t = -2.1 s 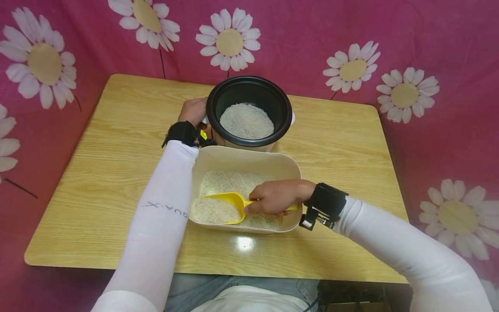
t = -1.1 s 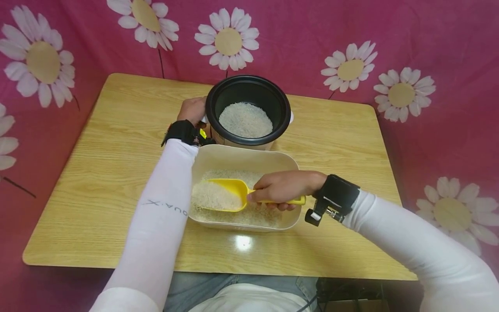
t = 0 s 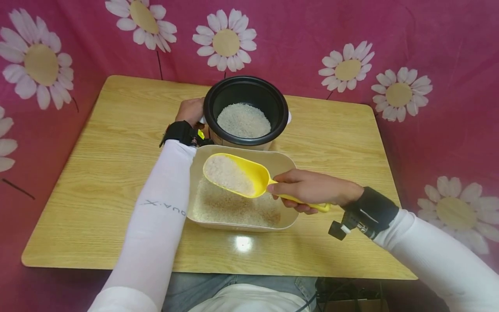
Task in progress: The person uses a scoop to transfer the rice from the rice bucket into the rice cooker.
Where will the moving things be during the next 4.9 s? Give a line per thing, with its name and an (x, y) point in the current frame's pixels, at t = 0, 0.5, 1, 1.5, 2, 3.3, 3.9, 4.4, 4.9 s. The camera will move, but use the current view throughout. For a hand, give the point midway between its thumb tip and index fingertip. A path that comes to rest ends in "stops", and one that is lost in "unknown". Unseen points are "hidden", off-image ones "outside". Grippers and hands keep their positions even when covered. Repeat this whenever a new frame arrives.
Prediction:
yellow plastic scoop: (257, 180) (264, 166) (266, 138) (263, 117) (262, 115) (275, 105) (279, 98) stops
right hand: (273, 196) (280, 184) (278, 159) (274, 140) (272, 136) (281, 123) (285, 118) (289, 115) (291, 116)

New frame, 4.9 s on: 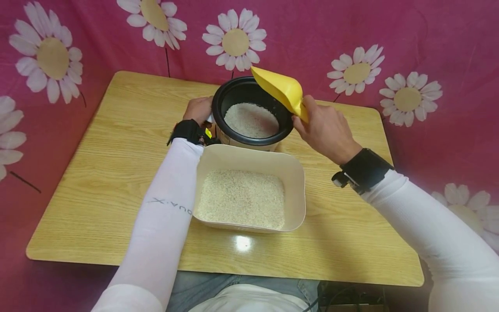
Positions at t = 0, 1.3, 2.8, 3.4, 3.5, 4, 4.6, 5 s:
yellow plastic scoop: (289, 94) (252, 171) (242, 176) (238, 190) (238, 190) (239, 197) (241, 202) (241, 204)
right hand: (301, 117) (273, 184) (266, 180) (257, 198) (257, 198) (257, 203) (258, 209) (258, 210)

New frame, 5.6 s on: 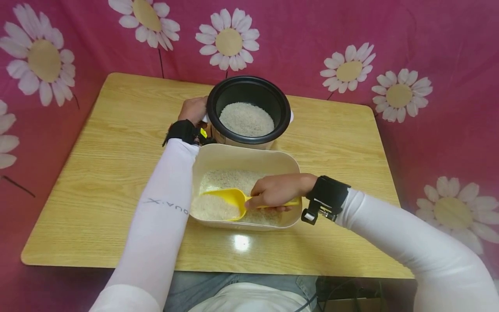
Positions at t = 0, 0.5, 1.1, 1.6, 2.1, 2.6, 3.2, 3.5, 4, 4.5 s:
yellow plastic scoop: (237, 204) (243, 190) (260, 178) (266, 168) (276, 139) (278, 122) (275, 111) stops
right hand: (255, 208) (264, 198) (277, 192) (284, 186) (289, 158) (287, 143) (284, 131) stops

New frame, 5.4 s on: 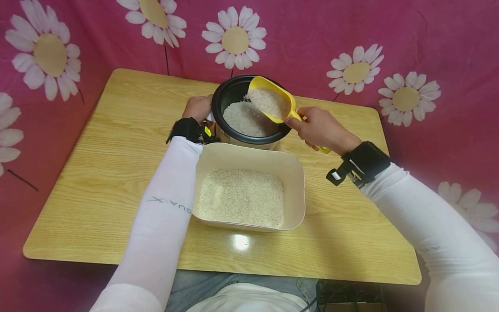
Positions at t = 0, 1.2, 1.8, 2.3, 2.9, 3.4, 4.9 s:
yellow plastic scoop: (283, 107) (293, 90) (290, 89) (284, 101) (268, 142) (259, 166) (247, 177)
right hand: (293, 128) (304, 109) (302, 111) (295, 126) (287, 160) (279, 178) (270, 181)

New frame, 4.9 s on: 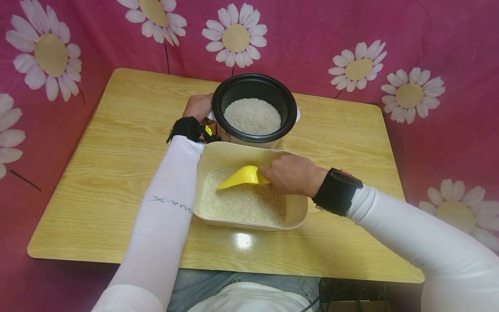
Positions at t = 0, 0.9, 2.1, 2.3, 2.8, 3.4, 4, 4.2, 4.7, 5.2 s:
yellow plastic scoop: (249, 176) (251, 196) (245, 201) (251, 193) (262, 182) (270, 163) (279, 127) (279, 114) (275, 109) (276, 109)
right hand: (271, 180) (271, 202) (265, 209) (271, 204) (278, 197) (288, 181) (291, 149) (289, 137) (283, 130) (285, 131)

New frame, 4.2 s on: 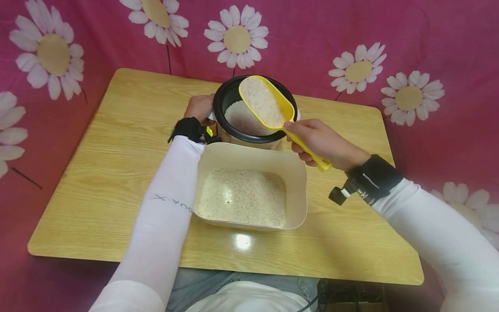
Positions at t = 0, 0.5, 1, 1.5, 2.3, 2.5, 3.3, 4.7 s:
yellow plastic scoop: (280, 114) (276, 110) (276, 110) (277, 107) (283, 98) (285, 97) (277, 117) (261, 171)
right hand: (290, 137) (284, 130) (285, 131) (287, 131) (296, 121) (300, 119) (295, 138) (288, 174)

